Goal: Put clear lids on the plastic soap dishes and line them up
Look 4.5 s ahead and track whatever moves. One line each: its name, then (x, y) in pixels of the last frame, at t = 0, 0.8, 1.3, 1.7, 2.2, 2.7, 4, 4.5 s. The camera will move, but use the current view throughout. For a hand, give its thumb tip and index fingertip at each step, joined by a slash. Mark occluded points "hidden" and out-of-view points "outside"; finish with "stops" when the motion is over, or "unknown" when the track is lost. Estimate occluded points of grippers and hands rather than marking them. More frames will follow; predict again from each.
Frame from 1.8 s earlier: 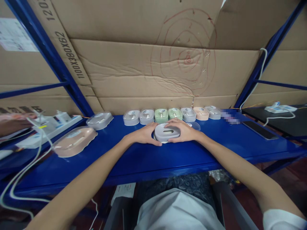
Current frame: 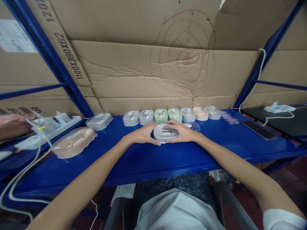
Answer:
right hand: (167, 144)/(162, 130) (166, 142)/(163, 131) (166, 143)/(162, 132) (166, 143)/(163, 132) (166, 143)/(162, 132) (167, 141)/(163, 131) (168, 144)/(162, 130) (187, 136)/(182, 124)

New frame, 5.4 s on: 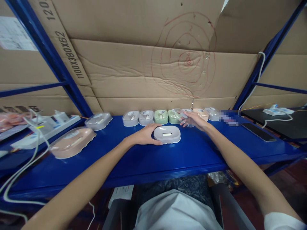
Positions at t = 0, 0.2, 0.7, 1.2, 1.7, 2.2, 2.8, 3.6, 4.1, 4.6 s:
gray plastic soap dish: (167, 134) (169, 134) (168, 134) (169, 135) (168, 135) (169, 135) (170, 134) (157, 140) (111, 138) (115, 125)
clear plastic lid: (187, 119) (175, 119) (168, 130) (169, 130) (168, 130) (169, 130) (170, 130) (157, 136) (111, 134) (115, 122)
left hand: (163, 145)/(164, 127) (166, 143)/(164, 120) (166, 143)/(165, 121) (166, 143)/(165, 121) (166, 143)/(167, 124) (168, 142)/(168, 121) (167, 143)/(170, 123) (148, 152)/(159, 138) (107, 144)/(113, 136) (113, 130)/(113, 126)
right hand: (182, 113)/(177, 114) (174, 121)/(169, 116) (167, 137)/(163, 124) (167, 139)/(162, 126) (167, 139)/(163, 126) (171, 124)/(167, 124) (175, 122)/(172, 121) (177, 118)/(174, 120) (176, 118)/(173, 122) (175, 117)/(172, 123)

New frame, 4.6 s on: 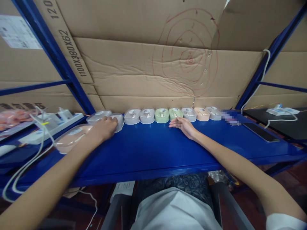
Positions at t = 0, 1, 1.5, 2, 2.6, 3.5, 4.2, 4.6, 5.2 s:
gray plastic soap dish: (98, 118) (98, 118) (102, 118) (125, 121) (161, 126) (166, 135) stops
clear plastic lid: (99, 115) (101, 115) (102, 115) (118, 117) (160, 122) (166, 132) (183, 118) (189, 123) (188, 127)
left hand: (114, 128)/(115, 124) (112, 114)/(110, 105) (114, 121)/(97, 113) unknown
right hand: (176, 116)/(172, 122) (175, 116)/(172, 123) (175, 116)/(172, 123) (175, 116)/(172, 123) (173, 122)/(172, 114) (167, 143)/(163, 126) (183, 124)/(179, 116) (191, 131)/(187, 121) (193, 135)/(184, 123)

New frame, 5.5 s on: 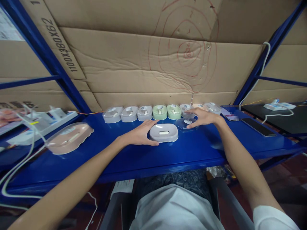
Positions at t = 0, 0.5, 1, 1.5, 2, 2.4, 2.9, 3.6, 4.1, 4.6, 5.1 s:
gray plastic soap dish: (164, 132) (163, 132) (164, 130) (179, 118) (181, 120) (181, 120) (181, 120) (171, 123) (166, 129) (165, 131) (166, 132)
cream soap dish base: hidden hidden (165, 140) (164, 134) (164, 134) (164, 134) (164, 134) (165, 135) (166, 140) (165, 140) hidden
left hand: (159, 145)/(161, 121) (159, 144)/(163, 122) (159, 144)/(159, 118) (158, 144)/(161, 122) (157, 144)/(159, 129) (157, 145)/(159, 129) (157, 145)/(159, 129) (159, 143)/(159, 127) (160, 143)/(160, 121) (160, 143)/(161, 121) (161, 143)/(163, 124)
right hand: (187, 128)/(182, 113) (166, 144)/(158, 125) (166, 139)/(162, 123) (181, 124)/(178, 112) (184, 126)/(179, 115) (184, 127)/(178, 114) (184, 127)/(178, 113) (173, 131)/(169, 117) (168, 139)/(164, 126) (167, 141)/(163, 128) (176, 125)/(174, 115)

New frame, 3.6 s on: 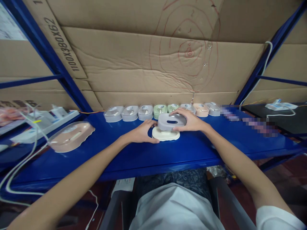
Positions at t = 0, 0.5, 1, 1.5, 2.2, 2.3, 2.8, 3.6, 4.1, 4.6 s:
gray plastic soap dish: (171, 122) (167, 129) (166, 130) stops
clear plastic lid: (191, 125) (191, 125) (191, 125) (191, 125) (186, 119) (185, 117) (168, 126) (167, 127) stops
left hand: (159, 142)/(160, 126) (160, 142)/(161, 120) (161, 143)/(162, 121) (162, 142)/(163, 124) (161, 142)/(163, 124) (161, 142)/(163, 124) (164, 142)/(163, 121) stops
right hand: (173, 130)/(170, 117) (169, 138)/(165, 125) (168, 140)/(164, 128) (177, 124)/(174, 115) (182, 127)/(180, 117) (181, 124)/(179, 116) (165, 136)/(162, 121) (163, 137)/(160, 123) (163, 138)/(162, 124) (163, 140)/(162, 125)

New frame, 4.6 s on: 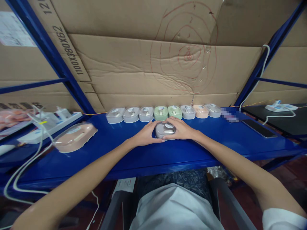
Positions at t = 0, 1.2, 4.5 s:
gray plastic soap dish: (166, 132) (163, 130) (98, 117)
clear plastic lid: (166, 128) (163, 125) (98, 113)
pink soap dish with clear lid: (75, 137) (75, 137) (122, 139)
left hand: (165, 141)/(164, 123) (160, 139)/(164, 119) (127, 143)/(131, 121)
right hand: (163, 140)/(162, 126) (175, 110)/(168, 117) (169, 115)/(166, 122)

